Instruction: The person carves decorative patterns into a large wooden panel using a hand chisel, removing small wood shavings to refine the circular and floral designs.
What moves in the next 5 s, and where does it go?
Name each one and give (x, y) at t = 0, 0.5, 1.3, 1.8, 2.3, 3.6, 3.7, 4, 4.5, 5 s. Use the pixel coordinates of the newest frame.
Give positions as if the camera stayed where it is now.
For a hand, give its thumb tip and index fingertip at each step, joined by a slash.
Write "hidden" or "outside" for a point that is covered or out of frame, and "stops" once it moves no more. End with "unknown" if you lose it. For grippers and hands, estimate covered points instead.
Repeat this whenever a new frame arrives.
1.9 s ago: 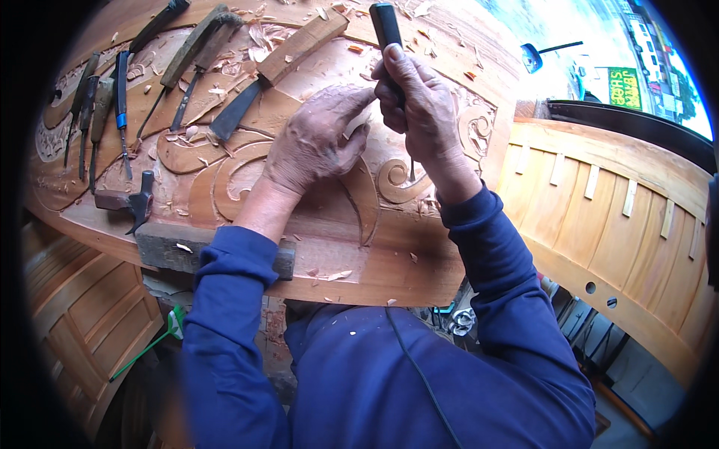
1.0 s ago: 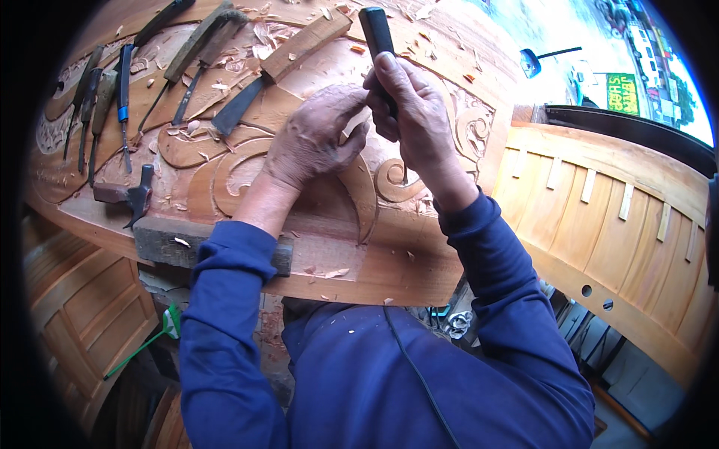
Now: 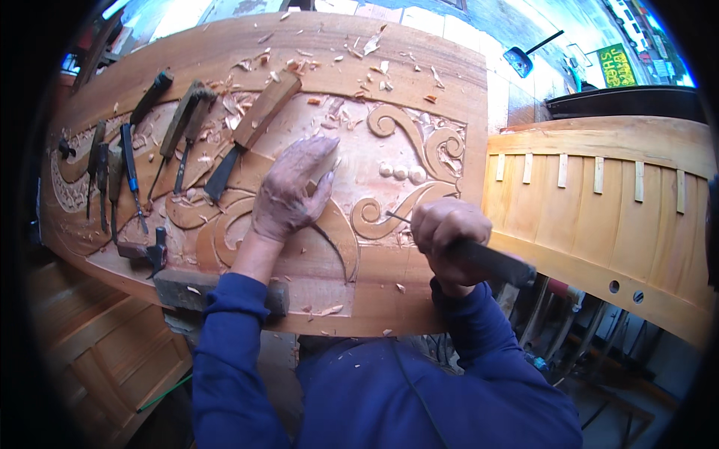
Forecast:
black-handled chisel with thin shaft: (461, 248) (492, 263) (448, 294) (409, 312) (430, 322) (470, 297) (472, 296) (488, 289) (496, 263) (492, 236)
left hand: (327, 175)/(334, 142) (320, 182)/(330, 146) (337, 184)/(348, 151) (344, 192)/(357, 162) (377, 175)/(377, 144) (353, 294)/(358, 267) (352, 295)/(358, 268) (354, 300)/(360, 273) (351, 295)/(351, 262) (363, 282)/(345, 251)
right hand: (521, 270)/(443, 250) (509, 293)/(512, 264) (444, 335)/(459, 323) (400, 342)/(407, 322) (419, 348)/(420, 331) (456, 328)/(461, 309) (458, 326)/(464, 306) (473, 319)/(482, 298) (490, 295)/(491, 275) (506, 266)/(498, 240)

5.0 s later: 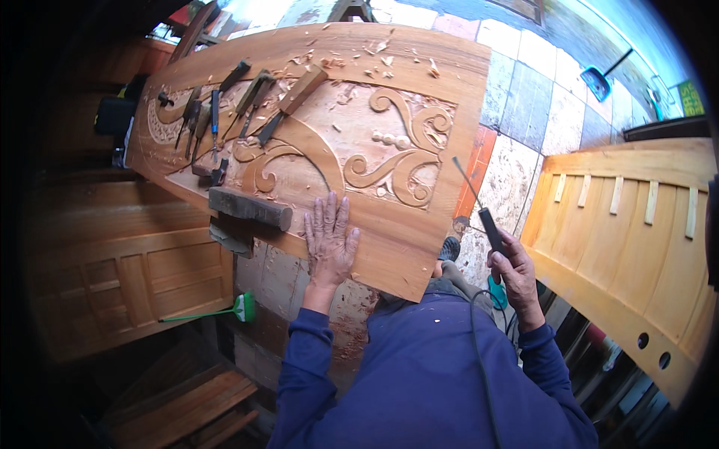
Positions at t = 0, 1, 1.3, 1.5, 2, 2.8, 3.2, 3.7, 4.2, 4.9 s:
black-handled chisel with thin shaft: (488, 220) (453, 210) (445, 226) (438, 234) (440, 217) (442, 210) (452, 214) (445, 215) (435, 210) (455, 166)
left hand: (355, 231)/(344, 199) (378, 224)/(354, 207) (384, 223)/(357, 205) (389, 231)/(365, 207) (441, 196)/(432, 207) (425, 181)/(419, 198) (444, 192)/(434, 203) (434, 189)/(429, 202) (426, 184)/(423, 203) (430, 207)/(427, 182)
right hand: (495, 254)/(496, 228) (483, 230)/(466, 208) (472, 249)/(460, 227) (461, 261)/(453, 239) (460, 228)/(450, 214) (473, 193)/(454, 203) (465, 219)/(457, 211) (453, 219)/(443, 209) (449, 214)/(438, 207) (477, 187)/(466, 166)

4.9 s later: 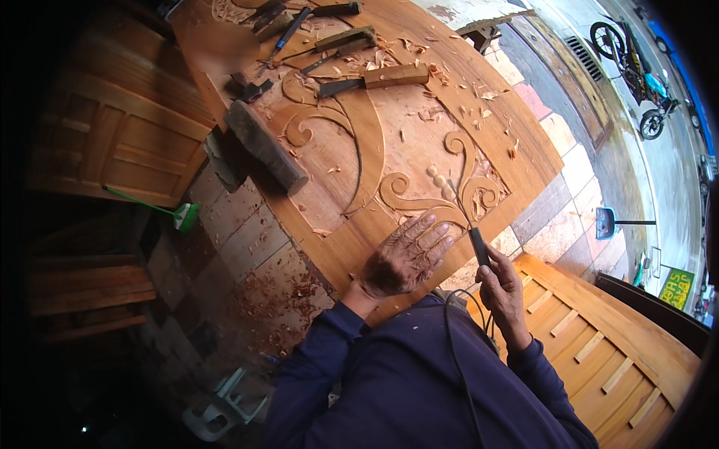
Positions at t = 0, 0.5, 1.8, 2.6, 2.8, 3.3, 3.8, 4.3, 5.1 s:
black-handled chisel with thin shaft: (476, 239) (444, 275) (445, 265) (440, 273) (444, 278) (430, 266) (444, 251) (436, 262) (414, 257)
left hand: (438, 261)/(451, 241) (450, 280)/(452, 258) (451, 241)/(440, 240) (451, 256)/(437, 258) (452, 255)/(439, 259) (442, 245)/(427, 252) (460, 257)/(447, 243) (445, 245)/(434, 246) (420, 240)/(420, 245)
right hand: (483, 269)/(484, 244) (457, 292)/(451, 273) (451, 273)/(444, 258) (449, 286)/(443, 267) (450, 286)/(444, 269) (438, 280)/(432, 261) (460, 267)/(451, 253) (441, 276)/(436, 257) (427, 281)/(417, 257)

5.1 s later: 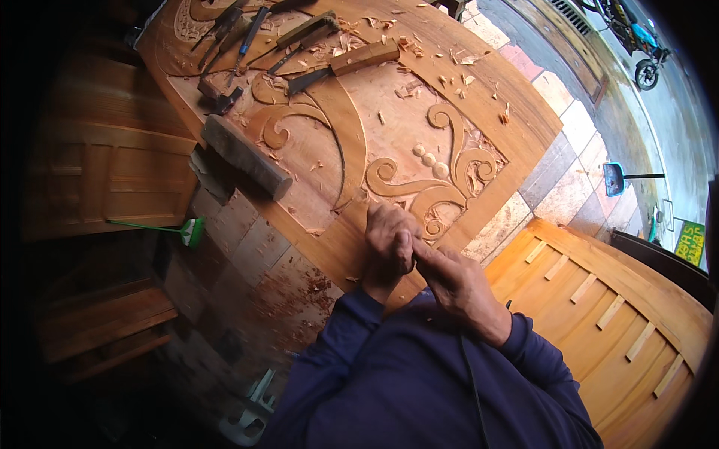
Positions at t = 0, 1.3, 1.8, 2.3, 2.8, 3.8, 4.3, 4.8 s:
black-handled chisel with thin shaft: (411, 247) (415, 227) (408, 232) (419, 235) (418, 237) (416, 240) (405, 237) (396, 239)
left hand: (414, 230)/(416, 233) (401, 230)/(405, 211) (397, 229)/(400, 208) (402, 236)/(413, 215) (399, 234)/(410, 213) (400, 234)/(411, 216) (397, 226)/(403, 213) (391, 228)/(397, 215)
right hand: (428, 270)/(415, 246) (449, 256)/(433, 231) (429, 256)/(418, 233) (443, 261)/(430, 236) (443, 257)/(428, 232) (435, 266)/(426, 240) (421, 262)/(414, 234) (407, 266)/(404, 240)

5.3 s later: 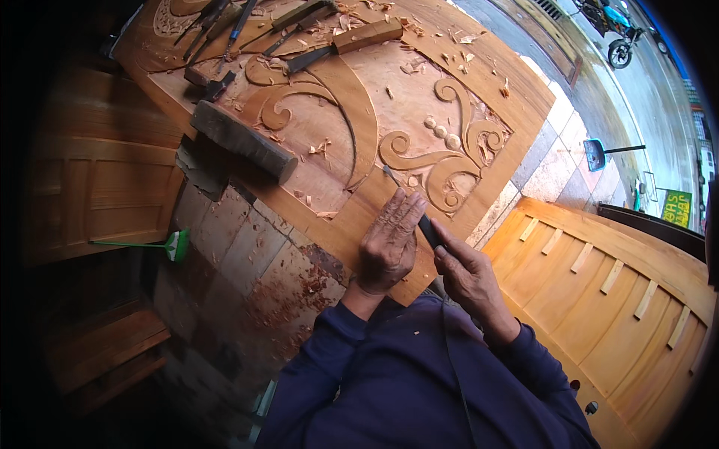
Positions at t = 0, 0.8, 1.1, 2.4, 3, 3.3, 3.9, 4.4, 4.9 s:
black-handled chisel with thin shaft: (426, 226) (454, 169) (432, 214) (412, 218) (423, 206) (421, 202) (409, 216) (434, 149) (433, 252)
left hand: (407, 224)/(422, 200) (410, 214)/(408, 177) (414, 220)/(420, 193) (405, 231)/(392, 196) (411, 221)/(406, 186) (412, 220)/(407, 183) (392, 218)/(401, 190) (404, 221)/(400, 178) (431, 258)/(444, 226)
right hand: (437, 251)/(432, 222) (467, 215)/(453, 179) (456, 239)/(445, 215) (446, 245)/(429, 217) (447, 227)/(432, 203) (444, 223)/(431, 203) (427, 251)/(420, 224) (463, 206)/(451, 162) (464, 267)/(451, 245)

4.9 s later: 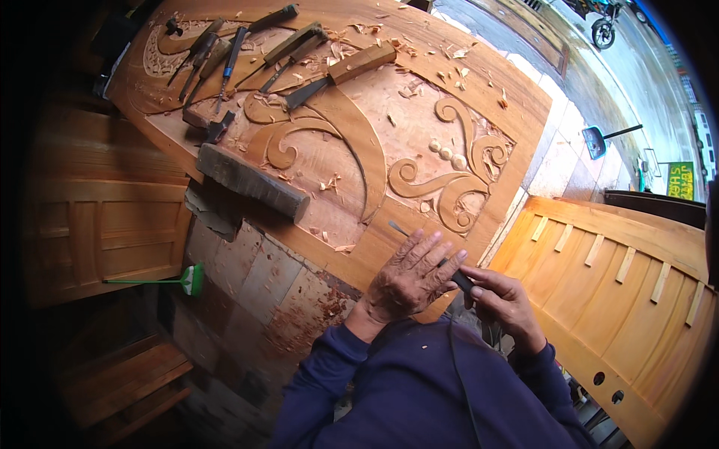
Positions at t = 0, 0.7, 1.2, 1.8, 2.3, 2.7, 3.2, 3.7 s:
black-handled chisel with thin shaft: (452, 273) (407, 71) (375, 82) (382, 86) (390, 88) (366, 95) (388, 84) (387, 91)
left hand: (450, 279)/(460, 247) (357, 251)/(336, 230) (352, 252)/(332, 233) stops
right hand: (482, 284)/(468, 263) (414, 47)/(412, 31) (373, 56)/(374, 42) (377, 59)/(376, 46) (386, 57)/(378, 51) (355, 70)/(351, 53) (386, 56)/(381, 47) (382, 59)/(378, 44)

